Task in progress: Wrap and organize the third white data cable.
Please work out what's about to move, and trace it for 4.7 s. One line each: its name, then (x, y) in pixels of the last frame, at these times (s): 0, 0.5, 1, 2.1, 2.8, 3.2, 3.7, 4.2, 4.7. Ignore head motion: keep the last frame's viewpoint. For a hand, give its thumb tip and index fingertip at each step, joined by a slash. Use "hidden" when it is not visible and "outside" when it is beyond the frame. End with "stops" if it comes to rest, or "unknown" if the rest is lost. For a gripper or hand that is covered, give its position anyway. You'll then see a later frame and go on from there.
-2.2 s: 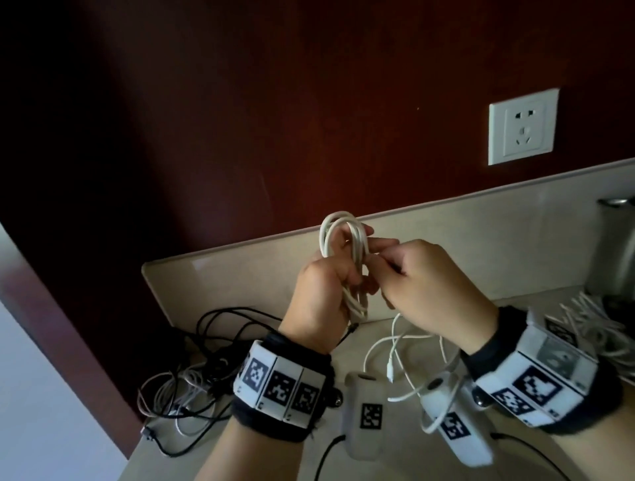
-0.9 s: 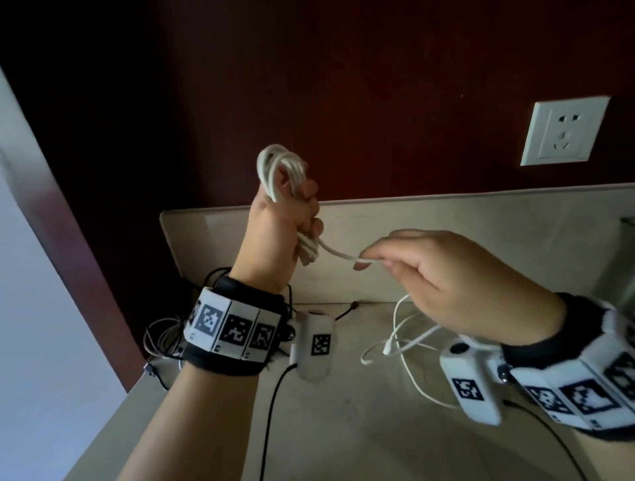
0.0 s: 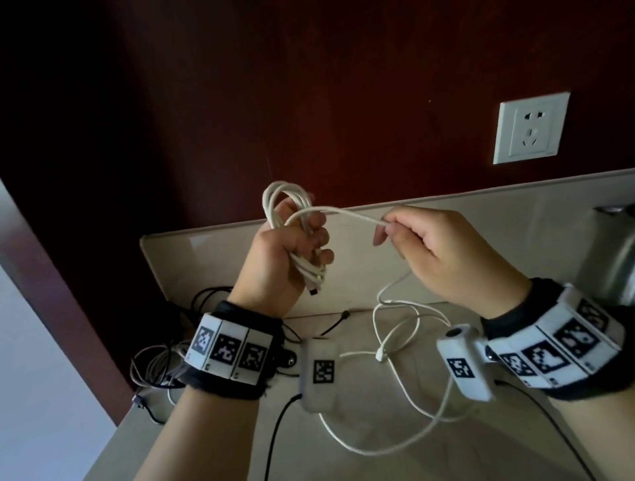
white data cable: (295, 233) (345, 248) (341, 237) (355, 260) (330, 248) (358, 257) (293, 231) (278, 229) (348, 260)
left hand: (310, 256)/(311, 214) (357, 279)/(377, 233) (368, 266)/(371, 222) (384, 312)/(387, 267) (340, 261)/(350, 226) (374, 281)/(393, 251) (312, 238)/(302, 219) (307, 239)/(297, 223) (371, 291)/(379, 262)
right hand: (386, 223)/(374, 240) (379, 225)/(384, 226) (355, 229)/(380, 236) (347, 262)/(386, 250) (361, 250)/(376, 282) (376, 237)/(392, 278) (367, 273)/(365, 270) (367, 271)/(355, 287) (360, 239)/(368, 249)

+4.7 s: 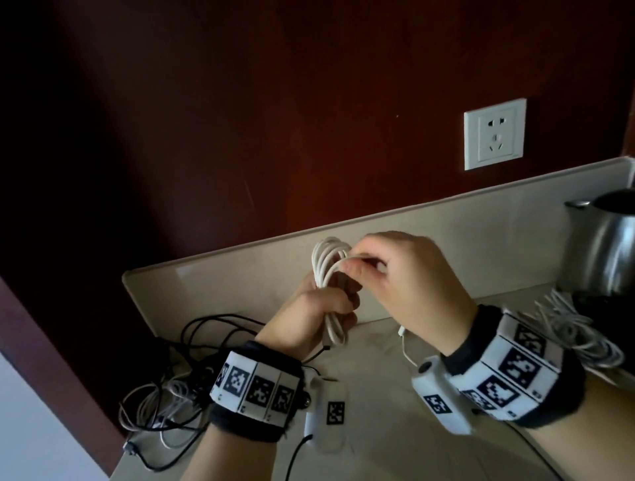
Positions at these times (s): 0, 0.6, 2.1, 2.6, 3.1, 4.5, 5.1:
white data cable: (331, 280) (318, 272) (322, 275) (324, 273) (327, 268) (295, 266) (331, 290)
left hand: (357, 310)/(363, 278) (325, 281)/(346, 257) (343, 309)/(350, 268) (339, 301)/(346, 255) (350, 291)/(351, 243) (311, 285)/(319, 256) (353, 290)/(346, 298)
right hand: (340, 259)/(351, 267) (341, 274)/(377, 312) (344, 269)/(352, 277) (354, 257)/(369, 298) (342, 257)/(367, 320) (360, 268)/(359, 291) (357, 226)/(339, 240)

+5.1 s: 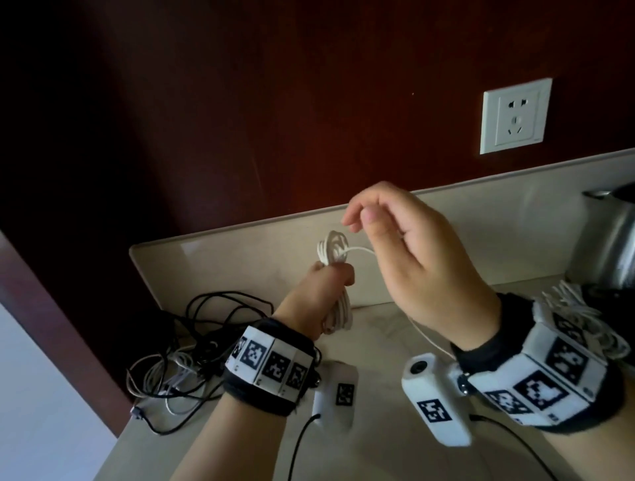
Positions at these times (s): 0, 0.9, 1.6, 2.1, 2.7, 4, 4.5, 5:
white data cable: (336, 270) (344, 268) (353, 268) (313, 243) (325, 248) (319, 222) (369, 288) (367, 238)
left hand: (358, 272)/(350, 279) (353, 295)/(369, 269) (369, 295)/(389, 257) (349, 261)/(344, 217) (375, 237)/(366, 257) (334, 248)/(325, 261) (344, 287)/(344, 284) (380, 272)/(359, 281)
right hand: (367, 203)/(347, 218) (370, 233)/(372, 232) (369, 215)/(386, 249) (340, 260)/(342, 265) (332, 281)/(325, 282) (384, 239)/(374, 254) (354, 272)/(360, 254) (381, 246)/(395, 267)

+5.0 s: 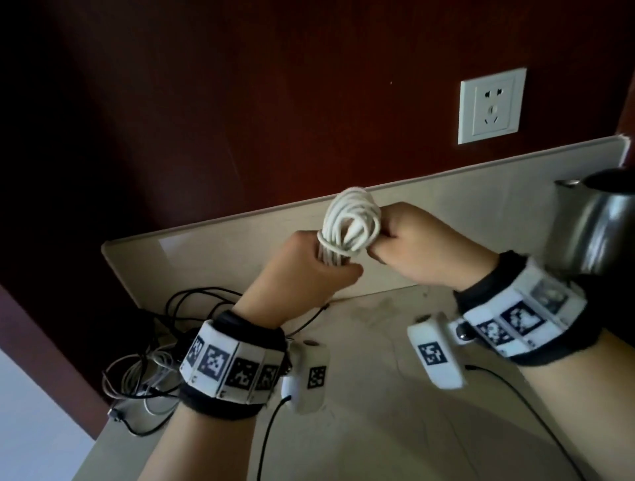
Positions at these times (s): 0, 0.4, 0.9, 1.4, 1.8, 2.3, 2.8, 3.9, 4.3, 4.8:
white data cable: (345, 230) (331, 231) (345, 249) (343, 243) (352, 238) (373, 262) (364, 258) (340, 232) stops
left hand: (358, 264)/(337, 274) (308, 238)/(328, 246) (337, 254)/(341, 253) (354, 241)/(340, 233) (349, 225)/(344, 241) (363, 245)/(381, 242) (357, 232)/(352, 227) (343, 246)/(333, 240) (357, 264)/(355, 253) (354, 269)/(359, 246)
right hand: (360, 237)/(373, 259) (372, 238)/(364, 248) (345, 259)/(368, 266) (347, 222)/(344, 224) (358, 205)/(359, 198) (348, 197)/(356, 190) (347, 205)/(356, 195) (363, 244)/(349, 252) (377, 237)/(356, 254) (349, 239)/(352, 234)

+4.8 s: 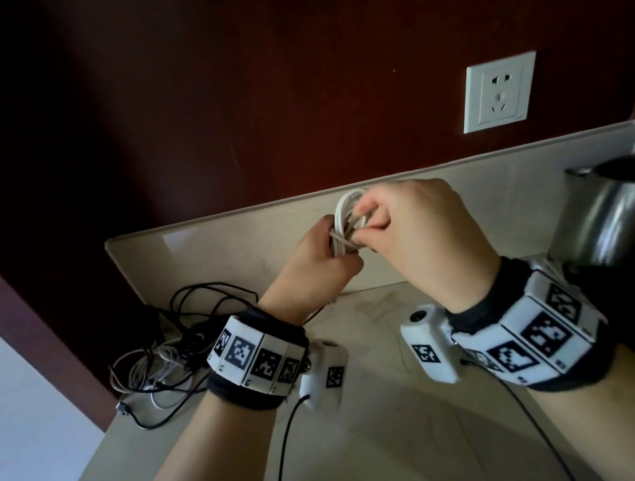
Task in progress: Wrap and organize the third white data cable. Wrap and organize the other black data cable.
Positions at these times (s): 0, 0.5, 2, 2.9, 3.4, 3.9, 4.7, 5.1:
white data cable: (346, 228) (330, 225) (439, 327) stops
long loose black data cable: (200, 313) (200, 313) (200, 313) (200, 313) (216, 333) (291, 285) (335, 304) (326, 304)
small coiled black cable: (197, 335) (197, 335) (197, 335) hidden hidden (244, 350) hidden hidden
thin tangled white cable: (150, 369) (150, 369) (150, 369) hidden hidden (223, 338) (211, 337) (211, 337)
left hand: (358, 263)/(363, 240) (352, 245)/(345, 234) (409, 281)/(420, 255) (196, 253)/(214, 247) (203, 259)/(221, 254) (275, 297)/(277, 290) (340, 339)/(351, 331) (368, 346)/(363, 342)
right hand: (352, 232)/(355, 228) (345, 234)/(327, 205) (475, 277)/(482, 256) (225, 329)/(262, 323) (250, 308)/(263, 308) (343, 234)/(352, 250) (366, 289)/(393, 273) (359, 267)/(379, 286)

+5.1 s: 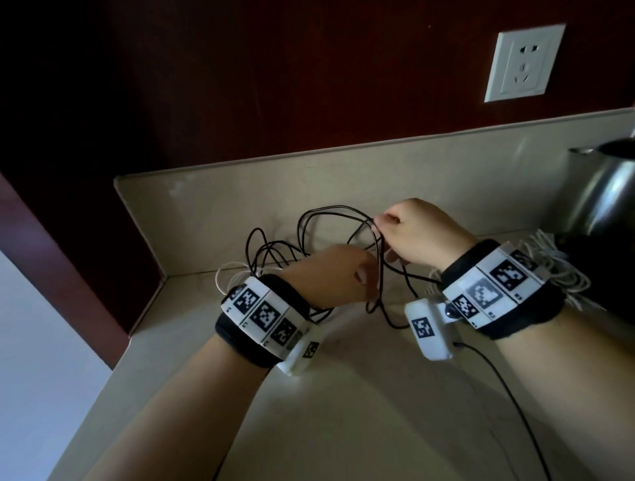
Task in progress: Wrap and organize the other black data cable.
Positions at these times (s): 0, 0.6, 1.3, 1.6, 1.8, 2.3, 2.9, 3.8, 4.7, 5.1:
long loose black data cable: (352, 243) (369, 254) (355, 251) (339, 251) (324, 237) (327, 241) (331, 244) (298, 258) (289, 258) (314, 247)
small coiled black cable: hidden hidden (309, 277) (309, 277) (309, 277) (309, 277) (309, 277) (305, 282) (294, 281) (207, 257)
thin tangled white cable: (233, 277) (233, 277) (233, 277) (233, 277) (233, 277) (233, 277) (261, 277) (269, 289) (261, 292) (205, 290)
left hand: (378, 291)/(372, 289) (371, 273)/(368, 273) (370, 232)/(351, 238) (323, 189)/(332, 206) (299, 181)/(307, 189) (288, 184)/(303, 188) (254, 244)/(262, 227) (267, 280)/(282, 279) (287, 281)/(303, 265) (183, 243)/(177, 242)
right hand: (375, 219)/(390, 240) (421, 250)/(423, 260) (393, 175)/(393, 175) (336, 183)/(335, 188) (345, 144)/(339, 155) (332, 199)/(334, 187) (377, 188)/(392, 203) (303, 281)/(321, 284) (307, 252)/(298, 261) (356, 157)/(340, 172)

